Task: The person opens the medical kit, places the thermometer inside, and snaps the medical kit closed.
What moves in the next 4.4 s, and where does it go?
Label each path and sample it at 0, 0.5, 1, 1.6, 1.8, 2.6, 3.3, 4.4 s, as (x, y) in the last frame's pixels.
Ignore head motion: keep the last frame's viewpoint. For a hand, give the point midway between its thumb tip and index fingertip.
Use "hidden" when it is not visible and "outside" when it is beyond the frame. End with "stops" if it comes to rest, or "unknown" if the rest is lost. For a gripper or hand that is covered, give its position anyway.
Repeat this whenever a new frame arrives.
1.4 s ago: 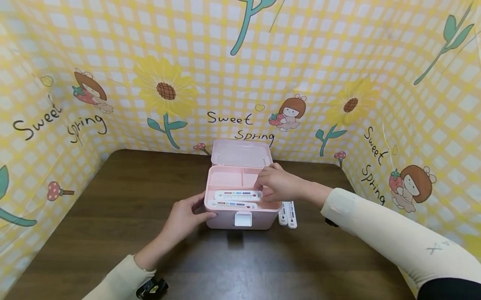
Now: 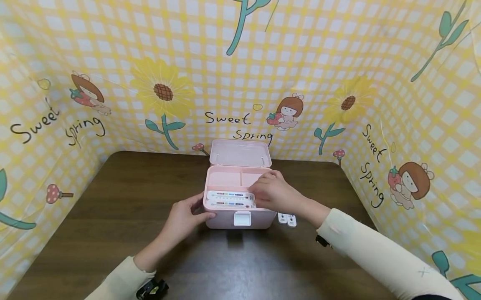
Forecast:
thermometer in white case: (291, 218) (291, 218) (291, 218) (291, 218) (291, 218) (294, 208) (295, 204) (302, 188)
right hand: (244, 196) (258, 182) (280, 183) (287, 196) (287, 203) (282, 216) (287, 217) (299, 203)

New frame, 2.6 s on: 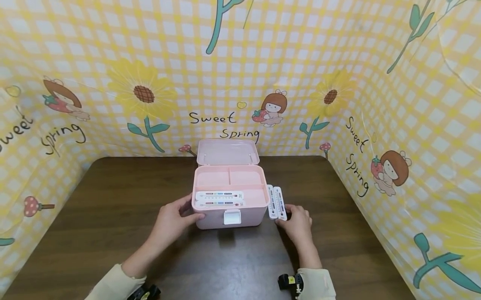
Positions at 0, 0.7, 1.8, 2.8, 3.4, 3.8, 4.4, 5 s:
thermometer in white case: (280, 203) (282, 199) (288, 184) (288, 176) (282, 176) (276, 179) (267, 186) (261, 190)
right hand: (272, 212) (277, 213) (288, 198) (292, 190) (289, 188) (285, 189) (277, 190) (273, 189)

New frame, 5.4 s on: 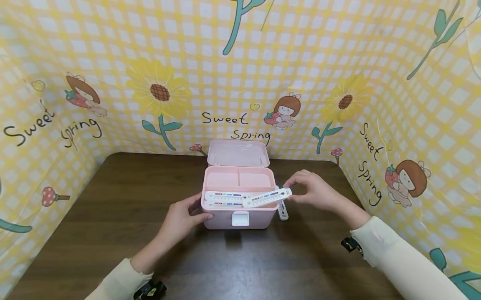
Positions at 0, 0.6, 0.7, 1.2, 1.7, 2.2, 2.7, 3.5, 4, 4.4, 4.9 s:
thermometer in white case: (267, 197) (265, 199) (263, 199) (251, 198) (240, 200) (232, 202) (228, 203) stops
right hand: (277, 193) (275, 195) (275, 195) (263, 194) (254, 198) (247, 201) (244, 203) (251, 196) (267, 179) (282, 175) (288, 186)

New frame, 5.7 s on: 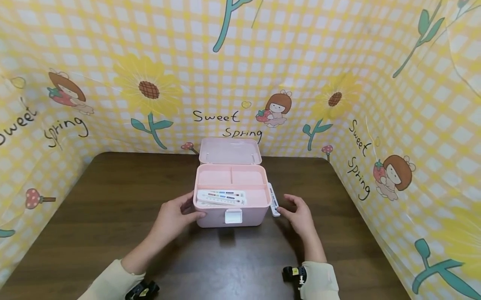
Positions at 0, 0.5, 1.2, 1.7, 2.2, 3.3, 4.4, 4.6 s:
thermometer in white case: (273, 199) (276, 198) (274, 196) (276, 197) (282, 195) (303, 182) (282, 187) (278, 190)
right hand: (272, 201) (267, 207) (268, 210) (273, 209) (282, 207) (308, 194) (292, 189) (289, 190)

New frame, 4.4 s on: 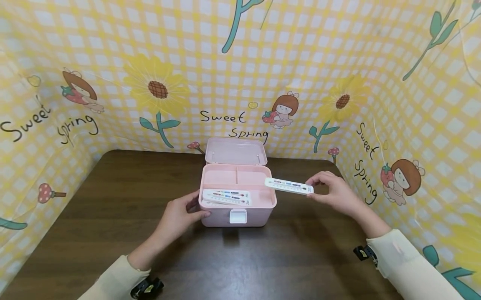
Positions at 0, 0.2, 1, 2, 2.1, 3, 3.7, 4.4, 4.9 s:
thermometer in white case: (289, 186) (285, 188) (273, 190) (261, 186) (258, 186) (246, 189) (231, 192) (226, 192) (226, 191)
right hand: (298, 191) (294, 191) (282, 188) (269, 183) (267, 183) (257, 186) (246, 191) (240, 193) (242, 193)

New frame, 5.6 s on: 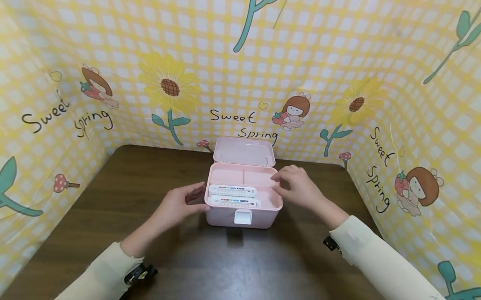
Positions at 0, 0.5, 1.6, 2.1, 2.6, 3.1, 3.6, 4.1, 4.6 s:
left hand: (201, 194) (198, 175) (208, 157) (209, 158) (209, 157) (210, 155) (209, 155) (208, 156) (203, 154)
right hand: (264, 184) (274, 174) (267, 165) (266, 165) (266, 164) (267, 164) (268, 164) (269, 165) (275, 162)

